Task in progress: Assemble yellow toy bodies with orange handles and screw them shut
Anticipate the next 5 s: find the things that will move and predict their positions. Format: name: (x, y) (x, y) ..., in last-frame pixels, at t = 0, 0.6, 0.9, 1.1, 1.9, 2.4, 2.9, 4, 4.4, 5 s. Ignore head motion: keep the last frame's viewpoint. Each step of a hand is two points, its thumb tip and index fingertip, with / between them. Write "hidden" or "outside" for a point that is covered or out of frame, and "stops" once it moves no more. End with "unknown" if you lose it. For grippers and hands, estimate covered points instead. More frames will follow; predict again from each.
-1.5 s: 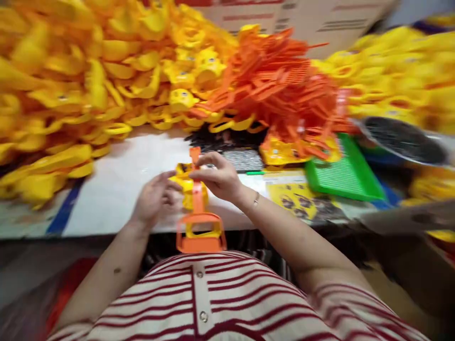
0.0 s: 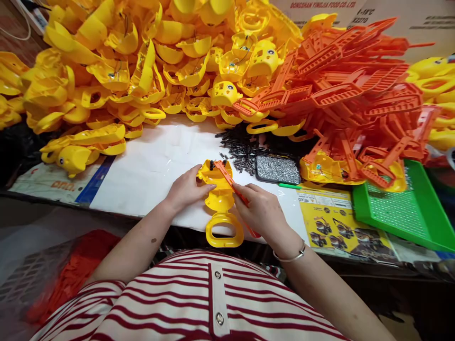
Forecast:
yellow toy shell half: (220, 197) (222, 198) (221, 199) (223, 200) (221, 201) (222, 205) (224, 206) (213, 200) (210, 203) (208, 202)
orange plastic handle: (237, 193) (238, 194) (240, 193) (242, 200) (228, 203) (229, 210) (227, 210) (215, 211) stops
left hand: (214, 186)/(206, 166) (215, 187)/(209, 170) (215, 187)/(208, 170) (216, 188)/(208, 171) (218, 190)/(204, 170) (217, 190)/(204, 177) (218, 188)/(205, 177) (220, 185)/(219, 177) (222, 189)/(222, 178) (223, 189)/(223, 179)
right hand: (235, 192)/(229, 188) (237, 197)/(231, 191) (241, 195)/(233, 189) (235, 193)/(229, 188) (225, 206)/(227, 208) (226, 214)/(226, 216) (225, 214)/(222, 202) (234, 174)/(230, 170) (223, 179)/(226, 175) (219, 181)/(222, 183)

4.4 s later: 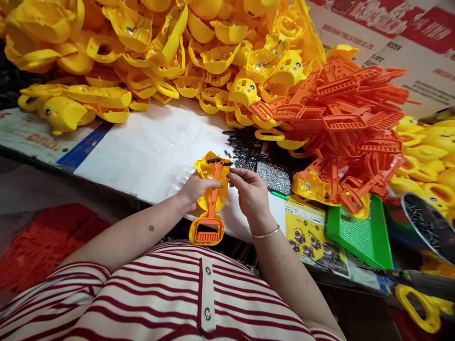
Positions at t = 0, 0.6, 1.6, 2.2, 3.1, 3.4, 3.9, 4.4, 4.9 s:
yellow toy shell half: (210, 194) (209, 194) (211, 185) (216, 189) (220, 192) (221, 198) (223, 200) (197, 163) (189, 156)
orange plastic handle: (213, 206) (213, 206) (217, 209) (223, 212) (221, 218) (220, 214) (220, 214) (204, 174) (194, 167)
yellow toy shell half with face: (262, 64) (262, 64) (262, 64) (262, 64) (262, 64) (262, 64) (262, 64) (262, 64) (265, 55)
left hand: (224, 183)/(224, 174) (224, 184)/(225, 174) (226, 180)/(204, 148) (227, 188)/(205, 154) (231, 196)/(215, 161) (232, 197)/(223, 158) (236, 200)/(231, 165) (207, 151)/(207, 136) (190, 143)/(193, 133)
right hand: (227, 174)/(230, 171) (220, 176)/(223, 178) (221, 165)/(221, 176) (221, 165)/(233, 177) (228, 174)/(232, 179) (245, 163)/(247, 155) (236, 170)/(235, 172) (209, 179)/(205, 191) (250, 90)/(248, 91)

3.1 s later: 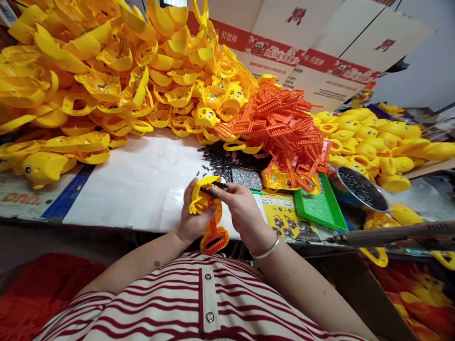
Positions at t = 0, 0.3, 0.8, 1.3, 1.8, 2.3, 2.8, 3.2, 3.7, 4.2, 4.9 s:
yellow toy shell half: (206, 204) (209, 208) (211, 210) (182, 184) (173, 179) (171, 179) (153, 182) (149, 192) (165, 200) (152, 194) (202, 203)
orange plastic handle: (213, 225) (211, 222) (212, 223) (190, 192) (180, 187) (179, 186) (162, 188) (154, 202) (170, 210) (160, 199) (211, 218)
yellow toy shell half with face: (213, 96) (213, 96) (213, 96) (213, 96) (215, 92) (246, 58) (222, 148) (207, 207) (207, 207) (202, 201) (233, 195)
left hand: (216, 204)/(197, 178) (217, 205)/(202, 174) (221, 207)/(210, 178) (188, 172)/(185, 159) (172, 168)/(173, 158) (170, 167)/(170, 163) (141, 168)/(148, 158) (129, 176)/(151, 167) (153, 184)/(173, 179) (134, 181)/(146, 166) (209, 185)/(204, 184)
right hand: (208, 188)/(213, 191) (219, 177)/(219, 170) (214, 183)/(215, 184) (195, 195)/(194, 205) (211, 117)/(210, 117) (244, 74)/(238, 78) unknown

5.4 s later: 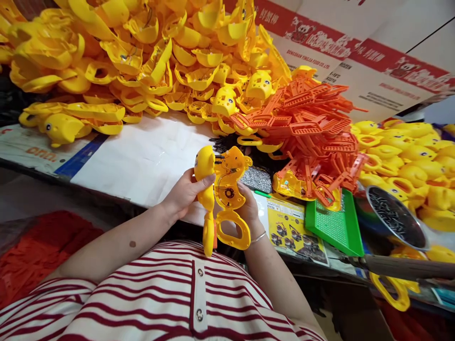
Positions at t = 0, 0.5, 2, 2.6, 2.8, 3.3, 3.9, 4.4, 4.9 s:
yellow toy shell half: (206, 191) (207, 190) (209, 189) (207, 189) (206, 187) (190, 178) (172, 168) (176, 169) (181, 175)
orange plastic handle: (215, 232) (216, 226) (221, 214) (217, 216) (213, 205) hidden hidden hidden hidden
yellow toy shell half with face: (230, 191) (226, 193) (228, 193) (225, 191) (224, 190) (220, 184) (200, 182) (205, 184) (212, 187)
left hand: (221, 172)/(211, 171) (221, 174)/(209, 170) (223, 179)/(209, 169) (219, 179)/(207, 168) (218, 181)/(212, 169) (180, 182)/(205, 172) (153, 168)/(189, 160) (162, 164)/(192, 164) (169, 158)/(193, 158)
right hand: (234, 182)/(229, 181) (227, 182)/(220, 171) (222, 184)/(220, 172) (218, 186)/(218, 170) (212, 192)/(221, 166) (202, 206)/(242, 173) (196, 202)/(214, 160) (194, 204)/(210, 162) (196, 203)/(210, 161)

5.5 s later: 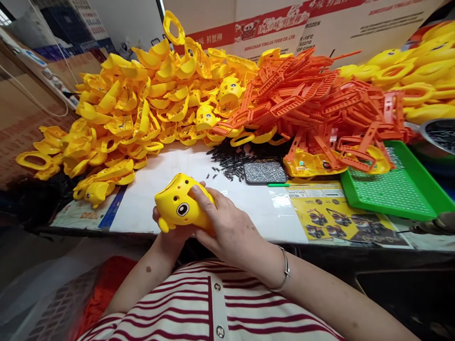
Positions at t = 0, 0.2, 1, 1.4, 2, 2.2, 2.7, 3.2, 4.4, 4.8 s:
yellow toy shell half: (171, 204) (176, 201) (195, 195) (197, 194) (199, 193) (200, 193) (200, 196) (202, 197) (232, 213) (240, 214)
orange plastic handle: hidden hidden hidden hidden hidden hidden hidden hidden (257, 253) (247, 255)
yellow toy shell half with face: (188, 207) (194, 204) (212, 205) (211, 200) (210, 199) (211, 199) (216, 205) (216, 205) (239, 213) (247, 214)
left hand: (156, 202)/(191, 184) (164, 203)/(195, 185) (201, 211)/(202, 183) (211, 208)/(198, 180) (212, 204)/(197, 183) (208, 205)/(198, 183) (214, 211)/(198, 182) (215, 206)/(202, 185) (227, 205)/(217, 194) (230, 198)/(224, 219)
right hand: (196, 225)/(188, 186) (199, 222)/(197, 183) (219, 221)/(220, 191) (220, 218)/(219, 194) (215, 218)/(211, 186) (215, 219)/(213, 186) (221, 221)/(218, 197) (223, 223)/(222, 198) (235, 206)/(228, 192) (257, 212)/(241, 193)

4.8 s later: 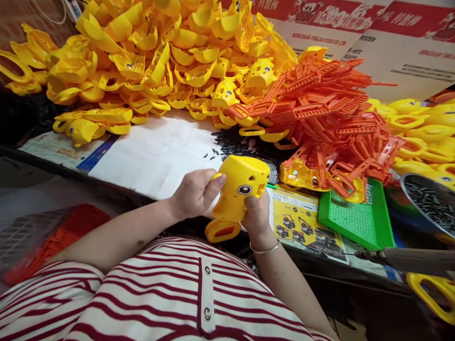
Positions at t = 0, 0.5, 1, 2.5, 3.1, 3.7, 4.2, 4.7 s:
yellow toy shell half: (230, 194) (238, 186) (220, 183) (231, 144) (212, 121) (183, 135) (164, 144) (157, 139)
orange plastic handle: (225, 230) (224, 227) (232, 230) (226, 206) (209, 183) (196, 158) (203, 162) (198, 167)
yellow toy shell half with face: (237, 196) (245, 186) (227, 188) (225, 143) (210, 117) (187, 129) (167, 138) (159, 133)
left hand: (230, 175)/(213, 195) (249, 211)/(240, 189) (214, 177)/(206, 151) (198, 176)/(203, 158) (209, 167)/(198, 185) (187, 143)/(195, 151) (185, 141)/(200, 165) (191, 155)/(188, 171)
right hand: (248, 196)/(236, 178) (255, 182)/(243, 171) (212, 187)/(230, 168) (238, 203)/(227, 204) (223, 160)/(214, 173) (183, 163)/(185, 179) (200, 156)/(195, 180) (195, 184)/(198, 170)

